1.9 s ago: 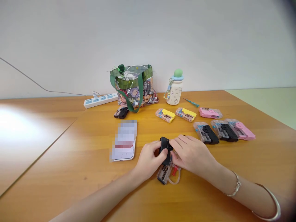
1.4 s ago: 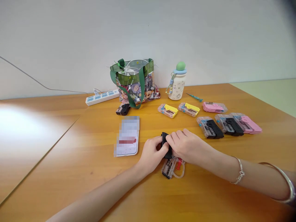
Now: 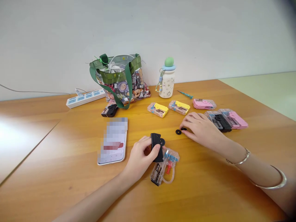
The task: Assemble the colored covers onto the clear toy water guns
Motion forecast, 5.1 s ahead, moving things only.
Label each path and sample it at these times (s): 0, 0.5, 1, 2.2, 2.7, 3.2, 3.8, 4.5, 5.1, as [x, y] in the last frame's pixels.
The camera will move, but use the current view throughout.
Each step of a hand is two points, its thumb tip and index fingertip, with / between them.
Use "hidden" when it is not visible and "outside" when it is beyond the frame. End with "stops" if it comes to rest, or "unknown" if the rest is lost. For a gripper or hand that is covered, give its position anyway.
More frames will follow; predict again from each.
black water gun cover: [157, 146] [158, 145] [158, 145] [162, 151] [153, 141] [159, 146] [163, 141] [162, 135] [163, 137]
small black round cap: [184, 129] [185, 132] [185, 132] [185, 132] [185, 132] [174, 138] [174, 138] [170, 143] [167, 145]
left hand: [159, 143]/[163, 151] [160, 143]/[164, 148] [159, 143]/[164, 148] [165, 152]/[168, 155] [155, 138]/[160, 140] [161, 145]/[164, 149] [159, 147]/[166, 147] [159, 144]/[165, 150] [163, 148]/[166, 152]
right hand: [182, 129]/[182, 129] [178, 133]/[178, 131] [177, 133]/[180, 134] [165, 149]/[172, 153] [182, 134]/[182, 128] [176, 137]/[177, 138] [174, 137]/[176, 139] [171, 143]/[172, 142] [169, 145]/[171, 145]

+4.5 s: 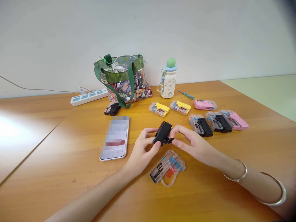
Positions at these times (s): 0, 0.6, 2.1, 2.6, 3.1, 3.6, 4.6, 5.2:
black water gun cover: [163, 133] [163, 135] [163, 136] [178, 123] [176, 120] [172, 131] [168, 144] [169, 145]
clear water gun with black tip: [167, 166] [167, 166] [167, 166] [167, 166] [167, 156] [154, 135] [154, 140] [154, 141]
left hand: [159, 141]/[166, 147] [164, 146]/[166, 150] [162, 145]/[162, 152] [171, 160]/[170, 150] [170, 159]/[169, 142] [154, 129]/[153, 126] [155, 134]/[155, 131] [155, 136]/[154, 138]
right hand: [171, 141]/[172, 140] [169, 143]/[171, 143] [166, 144]/[168, 146] [177, 127]/[180, 126] [178, 123]/[175, 122] [171, 134]/[169, 128] [167, 149]/[160, 137] [167, 146]/[160, 139]

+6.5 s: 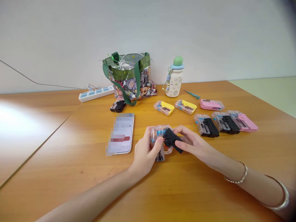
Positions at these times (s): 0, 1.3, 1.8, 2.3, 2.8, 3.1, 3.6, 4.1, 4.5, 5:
black water gun cover: [173, 140] [172, 143] [173, 143] [174, 143] [179, 139] [179, 141] [180, 144] [183, 151] [181, 151] [173, 141]
clear water gun with black tip: [160, 141] [159, 139] [160, 140] [160, 141] [171, 152] [171, 152] [170, 155] [171, 159] [174, 164] [164, 137]
left hand: [161, 136]/[159, 136] [160, 136]/[157, 135] [162, 139]/[158, 137] [162, 139]/[159, 133] [165, 139]/[170, 137] [164, 140]/[165, 146] [164, 143]/[167, 152] [166, 152]/[172, 157] [170, 155]/[171, 157] [165, 137]/[163, 132]
right hand: [175, 140]/[175, 138] [171, 144]/[170, 147] [172, 143]/[172, 147] [173, 144]/[173, 134] [184, 144]/[177, 138] [186, 143]/[178, 144] [188, 145]/[178, 150] [185, 149]/[177, 150] [183, 152]/[181, 154] [173, 143]/[172, 131]

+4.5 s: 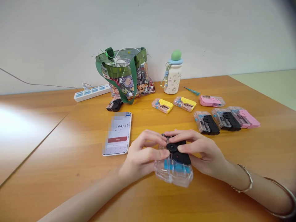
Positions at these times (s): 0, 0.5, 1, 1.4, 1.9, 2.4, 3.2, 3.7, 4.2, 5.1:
black water gun cover: [179, 152] [171, 141] [174, 145] [181, 143] [171, 134] [169, 139] [172, 130] [164, 136] [181, 142] [193, 130]
clear water gun with black tip: [172, 166] [162, 137] [162, 142] [162, 153] [155, 138] [155, 138] [155, 138] [152, 134] [167, 138] [184, 126]
left hand: [168, 157]/[169, 159] [163, 136]/[161, 131] [170, 153]/[166, 126] [171, 160]/[171, 134] [165, 141]/[159, 123] [165, 141]/[155, 122] [163, 137]/[156, 121] [161, 136]/[149, 120] [169, 147]/[163, 124] [162, 147]/[173, 148]
right hand: [182, 153]/[179, 156] [172, 143]/[170, 131] [172, 147]/[168, 130] [177, 138]/[173, 132] [173, 141]/[166, 129] [167, 157]/[165, 127] [175, 139]/[169, 124] [165, 161]/[164, 132] [173, 147]/[167, 125] [182, 107]/[185, 103]

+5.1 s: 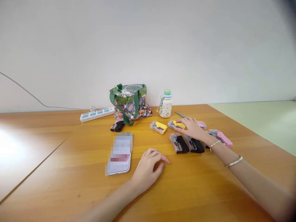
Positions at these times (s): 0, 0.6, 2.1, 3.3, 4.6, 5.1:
yellow water gun cover: [179, 125] [175, 128] [169, 153] [168, 155] [169, 153] [166, 153]
clear water gun with yellow tip: [173, 125] [170, 131] [164, 170] [166, 172] [164, 170] [164, 169]
left hand: [160, 164]/[169, 165] [160, 159]/[160, 148] [162, 156]/[165, 147] [162, 161]/[161, 152] [164, 160]/[162, 153] [162, 156]/[160, 150]
right hand: [175, 129]/[176, 125] [171, 135]/[171, 123] [169, 149]/[165, 150] [169, 164]/[167, 152] [168, 158]/[166, 151] [169, 153]/[165, 147]

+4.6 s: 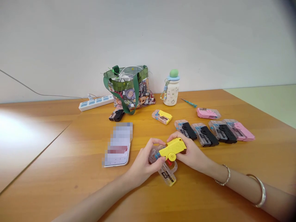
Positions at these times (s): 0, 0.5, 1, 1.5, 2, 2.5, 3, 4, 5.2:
yellow water gun cover: [173, 149] [169, 148] [169, 147] [171, 145] [171, 148] [175, 142] [174, 139] [168, 145] [161, 146]
clear water gun with yellow tip: [166, 168] [165, 167] [167, 168] [166, 168] [168, 169] [166, 168] [164, 186] [165, 171] [165, 171]
left hand: [166, 156]/[164, 147] [164, 151]/[162, 144] [166, 151]/[163, 143] [166, 151]/[163, 143] [168, 156]/[164, 147] [166, 152]/[163, 148] [168, 166]/[170, 160] [166, 157]/[168, 159] [162, 151]/[156, 159]
right hand: [171, 153]/[169, 145] [173, 147]/[168, 141] [173, 145]/[168, 143] [173, 147]/[170, 139] [169, 152]/[167, 144] [173, 149]/[171, 139] [173, 143]/[174, 135] [175, 147]/[175, 148] [170, 152]/[168, 152]

